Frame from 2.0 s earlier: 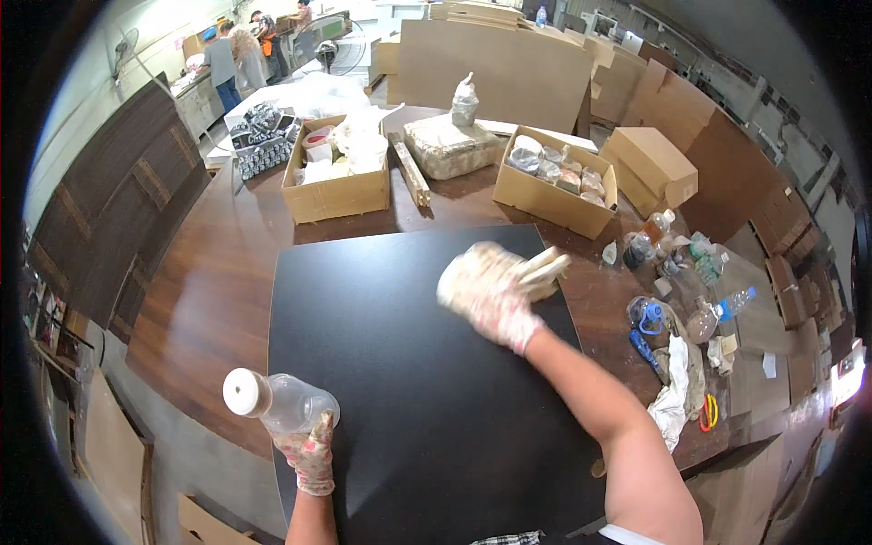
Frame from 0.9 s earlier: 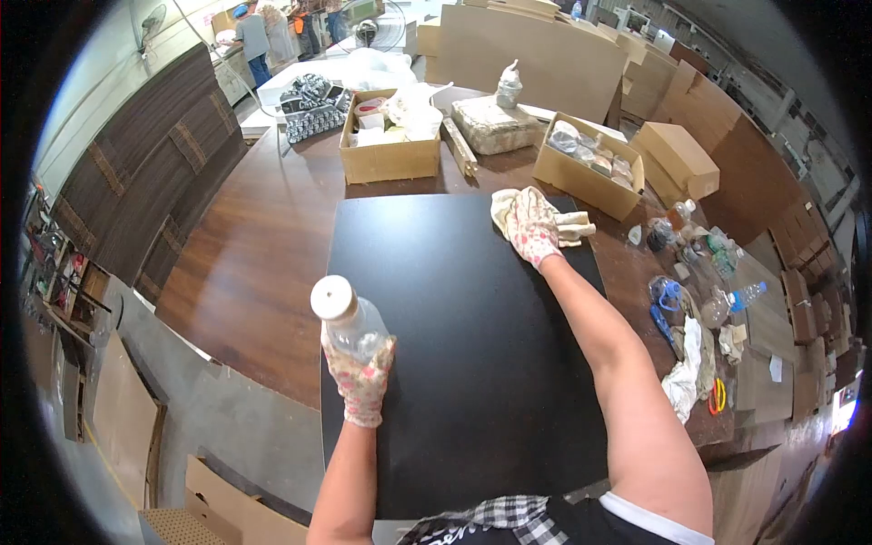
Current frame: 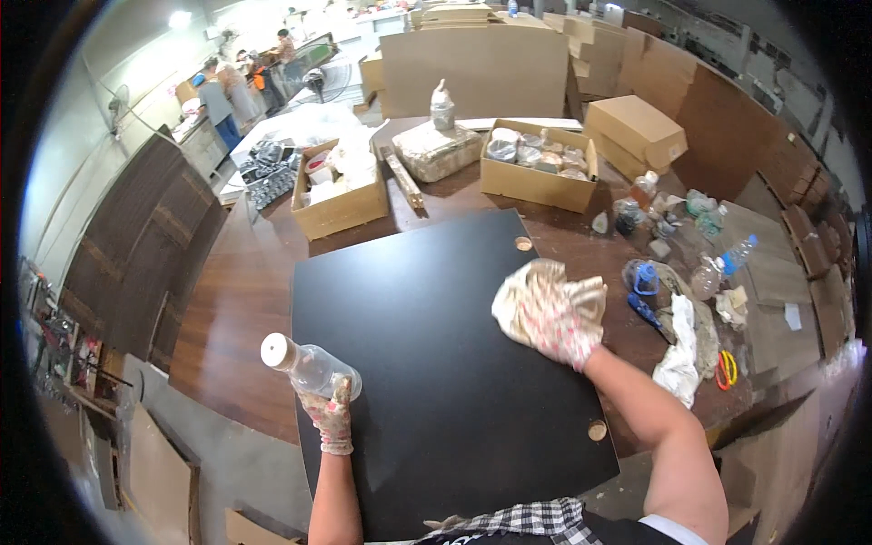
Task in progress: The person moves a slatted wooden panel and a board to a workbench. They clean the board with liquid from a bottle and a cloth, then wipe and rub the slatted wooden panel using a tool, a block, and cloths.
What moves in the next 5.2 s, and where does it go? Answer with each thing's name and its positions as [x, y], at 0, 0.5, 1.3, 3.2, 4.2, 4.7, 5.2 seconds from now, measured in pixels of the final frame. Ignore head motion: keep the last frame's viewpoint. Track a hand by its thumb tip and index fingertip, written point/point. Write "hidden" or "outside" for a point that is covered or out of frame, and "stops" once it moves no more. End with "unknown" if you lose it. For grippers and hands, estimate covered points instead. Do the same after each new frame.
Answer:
cream wiping cloth: [542, 300] [423, 347] [648, 488] [385, 471] [357, 501] [392, 460] [649, 481]
clear plastic bottle with white cap: [313, 368] [324, 366] [331, 333] outside outside outside [257, 525]
left hand: [350, 377]/[306, 357] [362, 380]/[323, 358] [364, 354]/[328, 333] outside outside outside [286, 536]/[248, 505]
right hand: [526, 316]/[521, 290] [405, 372]/[398, 351] [677, 465]/[677, 457] [397, 488]/[383, 477] [375, 512]/[353, 508] [404, 494]/[390, 460] [678, 440]/[674, 428]

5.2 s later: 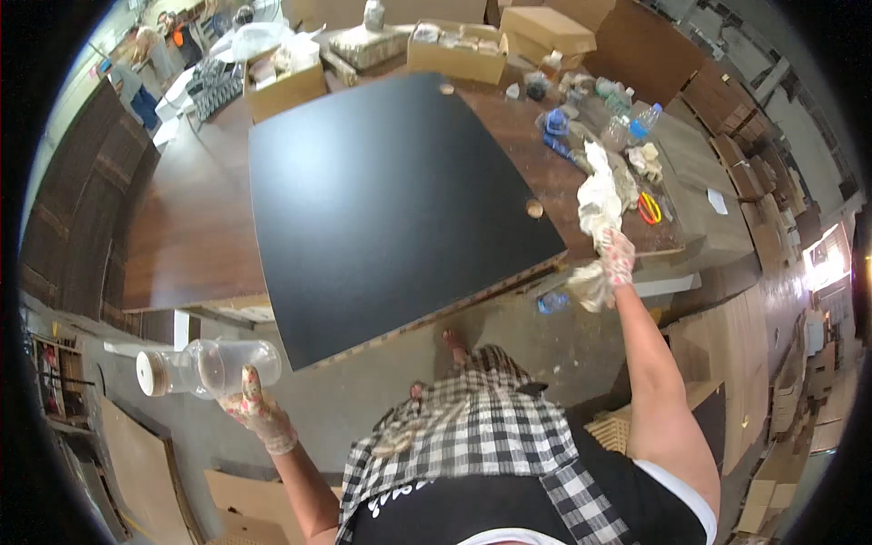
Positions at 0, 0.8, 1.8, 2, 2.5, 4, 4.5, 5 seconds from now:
cream wiping cloth: [591, 279] [495, 194] [384, 121] [407, 87] [455, 142] [572, 232] [558, 232] [550, 194]
clear plastic bottle with white cap: [214, 369] [359, 176] [455, 146] [461, 147] [454, 118] [516, 107] [524, 126] [529, 120]
left hand: [245, 370]/[203, 350] [385, 198]/[343, 181] [472, 168]/[433, 147] [477, 168]/[438, 146] [470, 152]/[426, 133] [532, 136]/[502, 111] [530, 149]/[504, 126] [398, 237]/[363, 217]
right hand: [603, 231]/[596, 224] [511, 206]/[507, 191] [374, 121]/[373, 119] [379, 89]/[379, 91] [455, 170]/[444, 162] [565, 205]/[562, 212] [547, 211]/[544, 216] [535, 159]/[531, 163]

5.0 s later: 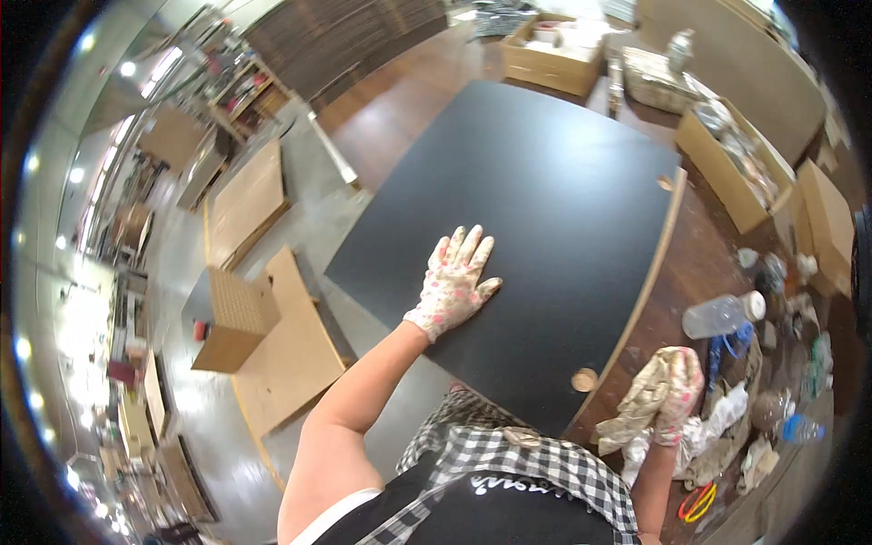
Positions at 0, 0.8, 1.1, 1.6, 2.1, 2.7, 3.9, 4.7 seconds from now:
slatted wooden panel with black back: [518, 238] [528, 233] [522, 235] [509, 227] [502, 220] [500, 222] [524, 235] [541, 246]
cream wiping cloth: [640, 399] [564, 355] [585, 359] [412, 293] [402, 291] [400, 287] [621, 346] [656, 321]
left hand: [491, 280]/[483, 237] [374, 212]/[376, 196] [398, 198]/[398, 193] [401, 204]/[411, 199] [405, 201]/[417, 201] [407, 199]/[420, 199] [388, 185]/[394, 182] [407, 189]/[408, 193]
right hand: [673, 356]/[666, 355] [590, 312]/[596, 307] [612, 314]/[617, 305] [373, 314]/[355, 289] [362, 314]/[353, 291] [371, 307]/[352, 296] [644, 306]/[651, 293] [671, 274]/[676, 275]

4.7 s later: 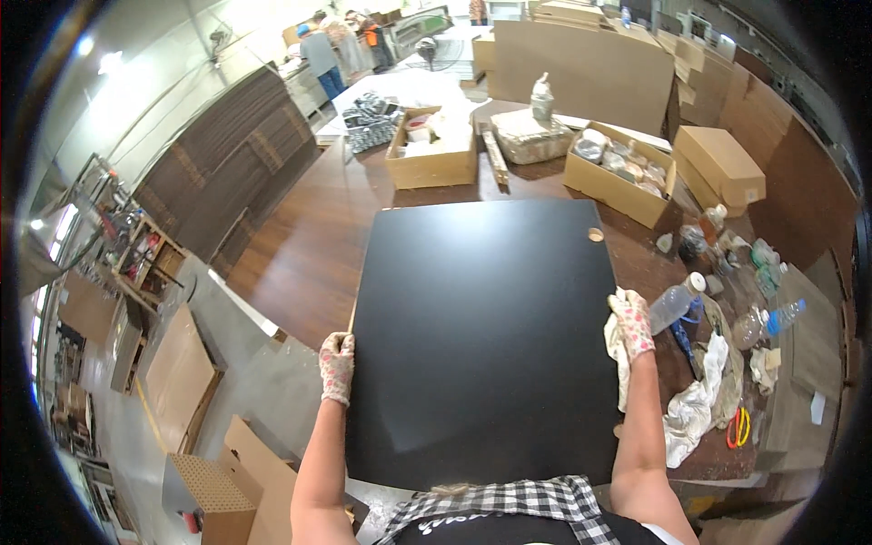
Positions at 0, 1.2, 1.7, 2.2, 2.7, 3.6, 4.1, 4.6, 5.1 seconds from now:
slatted wooden panel with black back: [488, 334] [468, 272] [476, 331] [485, 321] [497, 319] [467, 326] [448, 324] [481, 330] [481, 330]
cream wiping cloth: [619, 341] [661, 323] [641, 356] [622, 410] [629, 410] [597, 415] [631, 417] [639, 400] [499, 360]
left hand: [348, 336]/[350, 338] [221, 269]/[235, 272] [284, 348]/[296, 335] [357, 378]/[345, 355] [358, 375]/[352, 356] [322, 371]/[320, 362] [305, 370]/[303, 361] [595, 397]/[596, 349] [479, 316]/[485, 302]
right hand: [612, 299]/[615, 296] [677, 266]/[684, 241] [647, 364]/[650, 343] [624, 374]/[627, 367] [631, 369]/[631, 372] [598, 381]/[604, 366] [639, 369]/[632, 361] [656, 369]/[646, 356] [723, 382]/[723, 372]

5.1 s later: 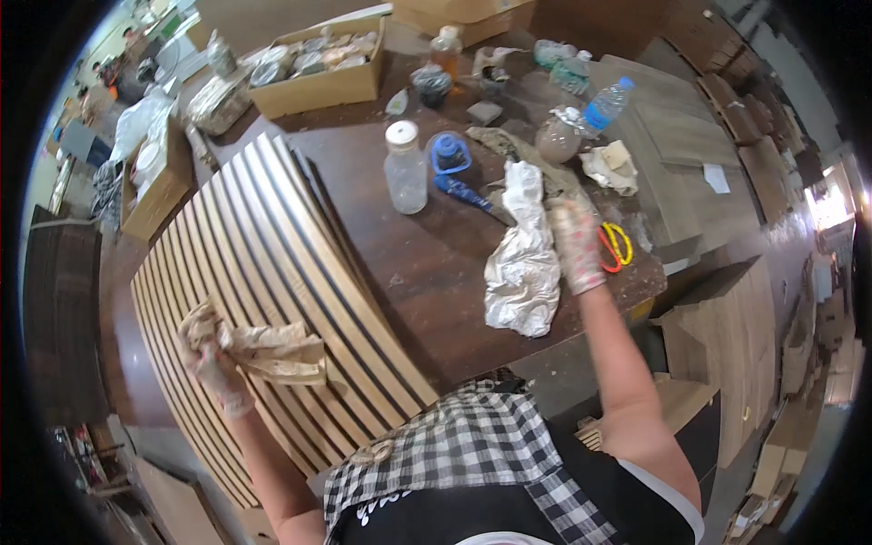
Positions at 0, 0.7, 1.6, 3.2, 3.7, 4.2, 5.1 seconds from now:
cream wiping cloth: [259, 347] [279, 349] [285, 351] [339, 392] [345, 391] [337, 397] [344, 393]
blue-handled scraper knife: [463, 192] [463, 192] [457, 193] [298, 181] [272, 137] [274, 189] [276, 152]
left hand: [213, 325]/[209, 309] [231, 311]/[229, 299] [238, 308]/[236, 301] [350, 315]/[354, 297] [358, 320]/[359, 295] stops
right hand: [558, 213]/[552, 202] [554, 216]/[549, 209] [483, 204]/[474, 182] [293, 167]/[288, 173] [277, 129]/[277, 136] [268, 173]/[272, 174] [287, 138]/[280, 148]

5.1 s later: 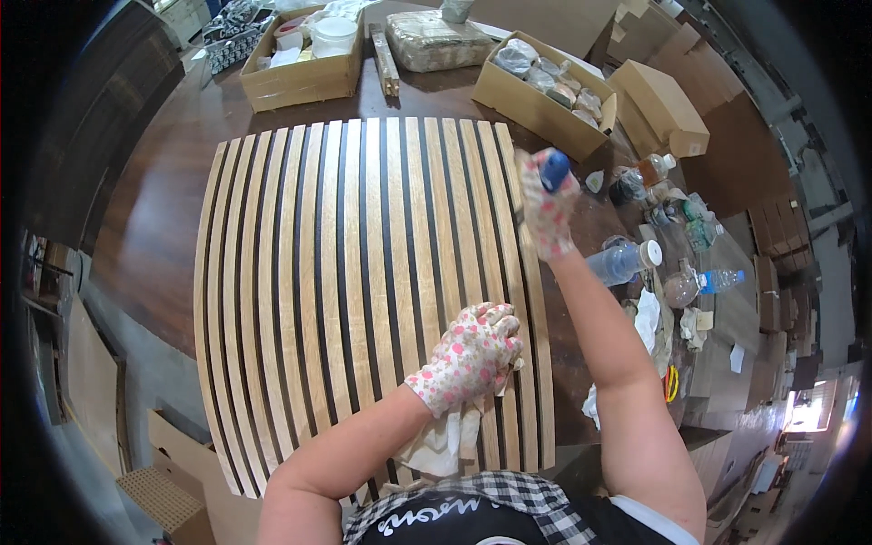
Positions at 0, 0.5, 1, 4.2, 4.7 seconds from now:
blue-handled scraper knife: [549, 177] [552, 219] [578, 274] [570, 275] [582, 344]
right hand: [551, 165]/[539, 169] [544, 198]/[534, 198] [568, 243]/[556, 250] [578, 258]/[558, 264] [590, 318]/[568, 323]

